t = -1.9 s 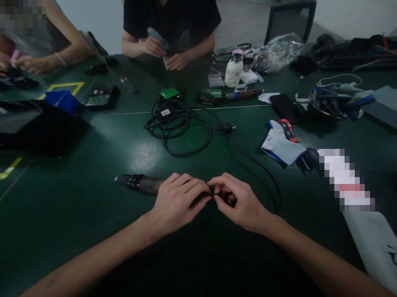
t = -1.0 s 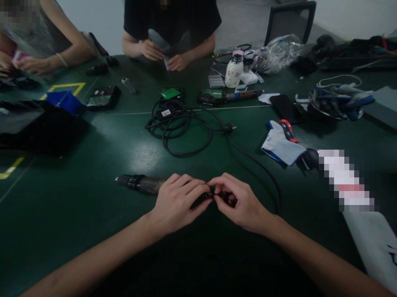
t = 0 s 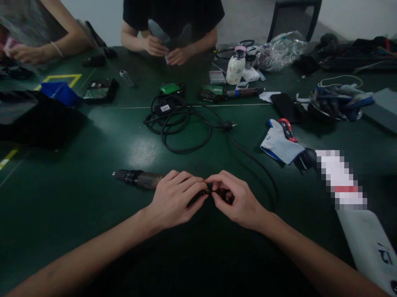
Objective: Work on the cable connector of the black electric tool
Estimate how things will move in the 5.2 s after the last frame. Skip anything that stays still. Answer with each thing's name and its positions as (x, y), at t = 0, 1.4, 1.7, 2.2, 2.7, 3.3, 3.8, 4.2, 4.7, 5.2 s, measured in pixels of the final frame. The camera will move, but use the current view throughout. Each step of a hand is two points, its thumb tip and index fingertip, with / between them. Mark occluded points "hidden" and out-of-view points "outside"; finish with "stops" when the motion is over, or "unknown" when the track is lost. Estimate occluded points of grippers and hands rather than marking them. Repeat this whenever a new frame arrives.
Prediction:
right hand: (215, 195)/(206, 184) (215, 194)/(206, 184) (215, 194)/(206, 184) (215, 195)/(206, 184) (215, 195)/(207, 184) (215, 194)/(206, 183) (215, 196)/(206, 183) (215, 195)/(206, 184) (215, 195)/(206, 184) (217, 195)/(217, 198)

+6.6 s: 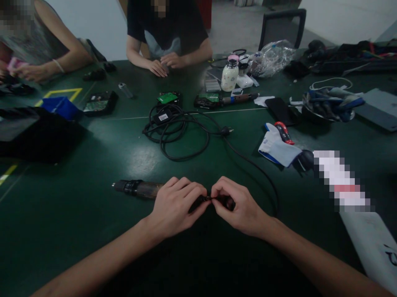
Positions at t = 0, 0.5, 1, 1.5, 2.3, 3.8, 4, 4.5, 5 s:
left hand: (207, 200)/(205, 194) (206, 200)/(204, 195) (205, 202)/(207, 196) (205, 202)/(206, 195) (206, 202)/(205, 196) (205, 203)/(212, 197) (205, 205)/(213, 197) stops

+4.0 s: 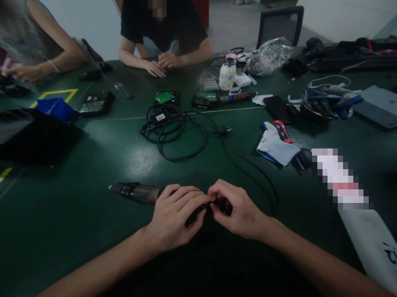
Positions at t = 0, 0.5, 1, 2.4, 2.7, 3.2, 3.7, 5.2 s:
left hand: (203, 207)/(211, 198) (203, 206)/(212, 197) (203, 206)/(213, 196) (205, 203)/(213, 193) stops

